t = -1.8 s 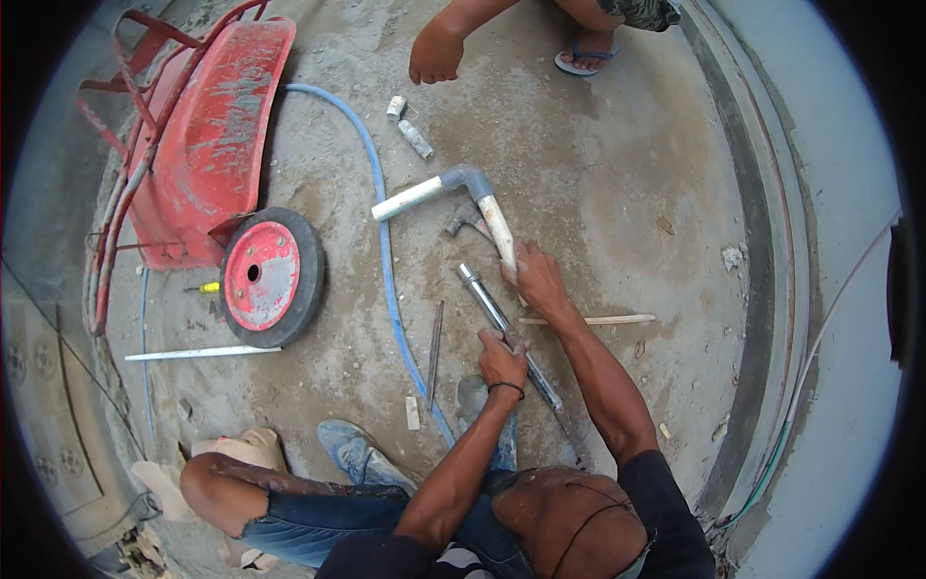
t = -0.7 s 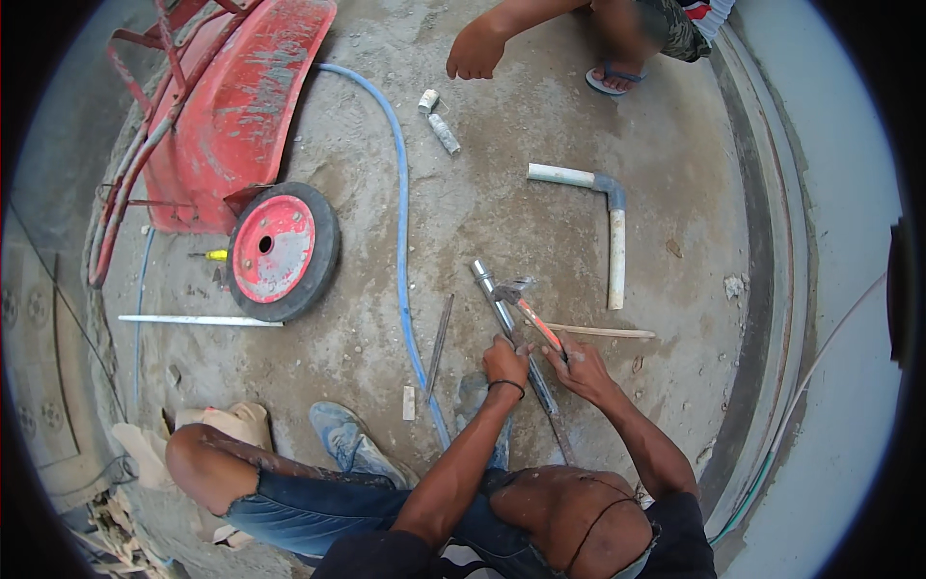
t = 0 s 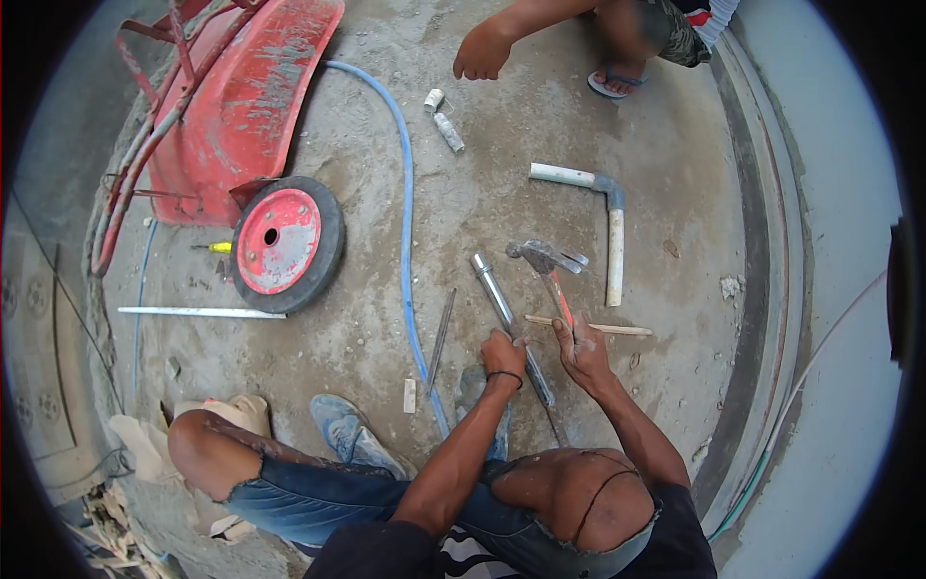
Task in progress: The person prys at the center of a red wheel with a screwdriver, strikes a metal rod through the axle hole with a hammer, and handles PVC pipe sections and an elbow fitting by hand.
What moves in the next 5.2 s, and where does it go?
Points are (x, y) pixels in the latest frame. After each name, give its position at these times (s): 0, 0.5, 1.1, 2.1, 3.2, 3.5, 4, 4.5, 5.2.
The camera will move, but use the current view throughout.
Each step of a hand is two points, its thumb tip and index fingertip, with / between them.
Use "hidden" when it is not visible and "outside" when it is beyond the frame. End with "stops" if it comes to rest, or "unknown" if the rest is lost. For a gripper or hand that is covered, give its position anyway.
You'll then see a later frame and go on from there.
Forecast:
claw hammer: (558, 294) (708, 304) (585, 291) (560, 290) (581, 313) stops
chrome metal tube: (518, 339) (522, 338) (517, 337) (519, 333) (522, 341) (518, 351) (542, 338) (546, 343) (551, 351)
small metal ring: (479, 262) (483, 262) (483, 262) (482, 255) (488, 266) (448, 235) (467, 244) (494, 263) (470, 282)
left hand: (528, 339)/(504, 341) (531, 337)/(508, 338) (532, 336)/(506, 337) (532, 334)/(507, 337) (492, 259)/(492, 250) (431, 228)/(452, 223) (446, 234)/(472, 238) (490, 272)/(488, 242) (445, 273)/(465, 282)
right hand: (551, 324)/(563, 324) (664, 346)/(644, 323) (567, 317)/(577, 320) (561, 343)/(574, 343) (520, 367)/(531, 354) (518, 376)/(528, 364) (538, 352)/(548, 346) (501, 273)/(498, 274) (470, 311)/(487, 267)

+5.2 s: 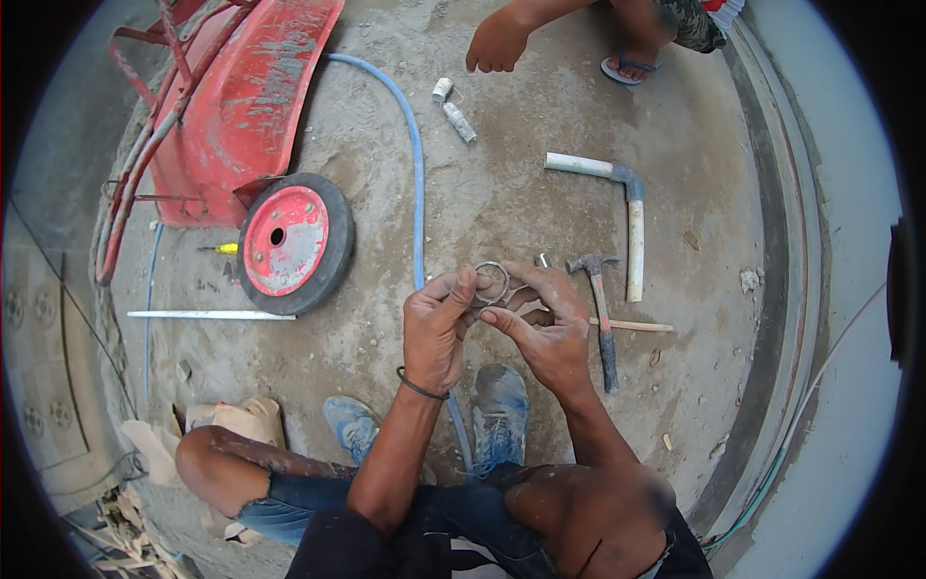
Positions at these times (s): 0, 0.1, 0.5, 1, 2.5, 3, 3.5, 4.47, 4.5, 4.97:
white PVC pipe with grey elbow: (629, 178) (629, 178) (629, 178) (643, 182) (631, 324) (654, 309) (623, 269) (670, 267) (672, 268) (713, 265)
small metal ring: (491, 282) (491, 282) (478, 290) (432, 251) (441, 256) (432, 259) (459, 253) (498, 295) (495, 289) (494, 308)
left hand: (463, 273)/(485, 282) (466, 273)/(486, 283) (458, 286)/(476, 285) (408, 230)/(444, 236) (441, 215)/(458, 240) (427, 223)/(454, 248) (435, 249)/(447, 242) (490, 297)/(501, 269) (496, 301)/(499, 271) (522, 326)/(510, 289)
right hand: (490, 313)/(508, 266) (489, 314)/(507, 264) (502, 291)/(510, 250) (637, 198)/(651, 174) (593, 355)/(634, 292) (626, 341)/(650, 283) (637, 268)/(615, 272) (688, 271)/(652, 270) (692, 273)/(657, 271) (735, 278)/(693, 267)

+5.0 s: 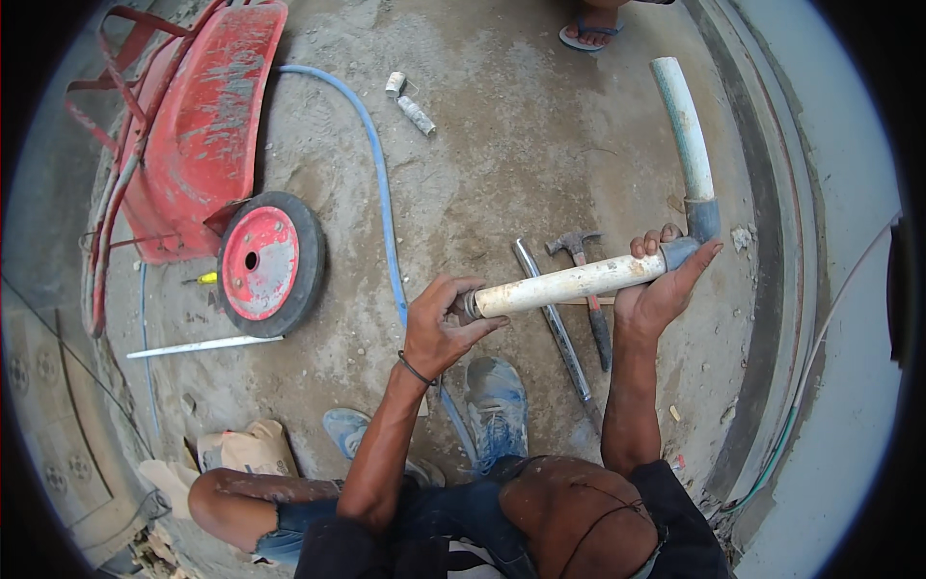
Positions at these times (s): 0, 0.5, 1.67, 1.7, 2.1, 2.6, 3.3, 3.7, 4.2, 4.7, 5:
white PVC pipe with grey elbow: (697, 234) (722, 234) (713, 247) (714, 247) (748, 250) (745, 240) (720, 239) (694, 230) (588, 325) (552, 423) (552, 423)
small metal ring: (469, 305) (476, 296) (490, 283) (490, 284) (493, 292) (490, 287) (498, 296) (483, 282) (474, 293) stops
left hand: (501, 320)/(483, 284) (489, 313)/(477, 275) (481, 292)/(495, 266) (476, 291)/(495, 268) (465, 290)/(502, 281) (467, 289)/(500, 273) (489, 310)/(495, 272) (481, 305)/(478, 261) (447, 294)/(470, 263) (471, 305)/(472, 258) (482, 310)/(470, 263)
right hand: (723, 246)/(676, 238) (749, 254)/(713, 231) (740, 268)/(700, 251) (742, 269)/(702, 250) (775, 273)/(749, 241) (772, 257)/(751, 243) (753, 257)/(728, 241) (730, 235)/(716, 236) (594, 327)/(607, 324) (554, 310)/(572, 302) (536, 310)/(556, 295)

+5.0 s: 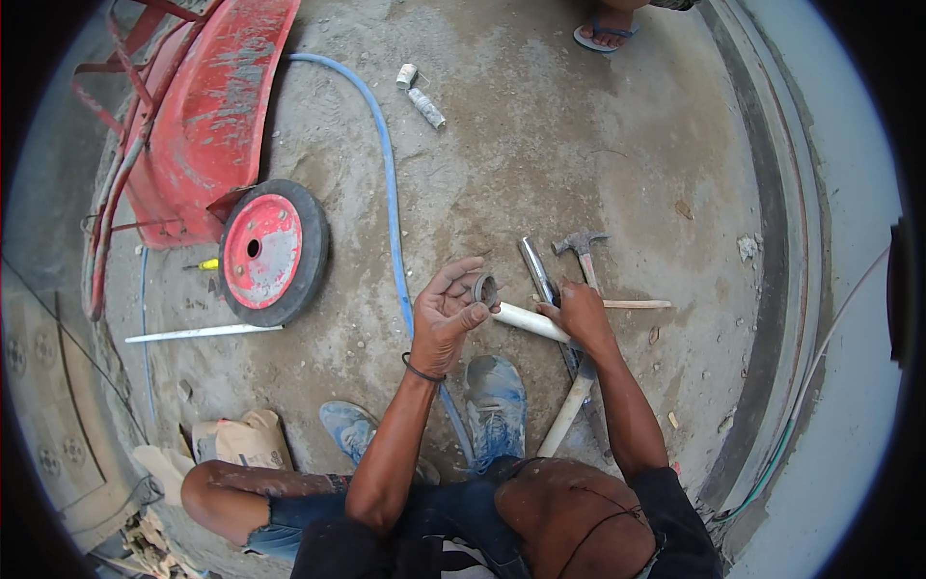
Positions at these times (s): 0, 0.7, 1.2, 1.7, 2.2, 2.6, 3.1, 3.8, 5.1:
small metal ring: (486, 291) (506, 297) (511, 307) (510, 298) (507, 296) (508, 305) (515, 304) (512, 315) (484, 293)
left hand: (487, 307)/(477, 258) (517, 316)/(497, 279) (502, 325)/(491, 280) (484, 304)/(495, 290) (482, 302)/(487, 285) (479, 311)/(481, 290) (510, 331)/(501, 299) (510, 336)/(508, 297) (491, 310)/(484, 277)
right hand: (541, 309)/(561, 295) (528, 299)/(514, 285) (529, 324)/(521, 303) (537, 300)/(518, 295) (536, 296)/(516, 290) (530, 299)/(512, 287) (530, 315)/(516, 275) (537, 314)/(516, 297) (530, 294)/(543, 278)

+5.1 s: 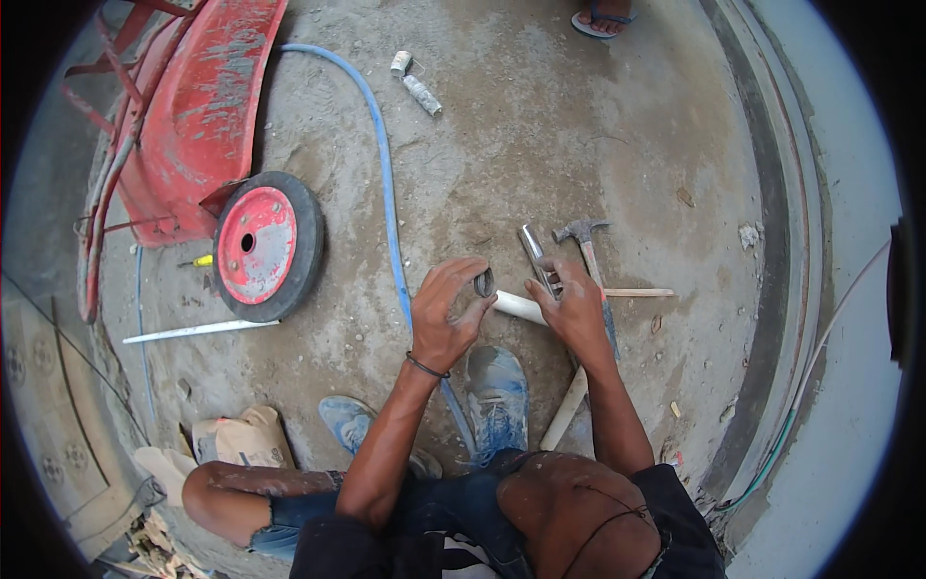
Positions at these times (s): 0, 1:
small metal ring: (485, 282) (429, 240)
left hand: (492, 300)/(485, 266) (441, 254)/(430, 225)
right hand: (532, 283)/(544, 266) (433, 316)/(452, 318)

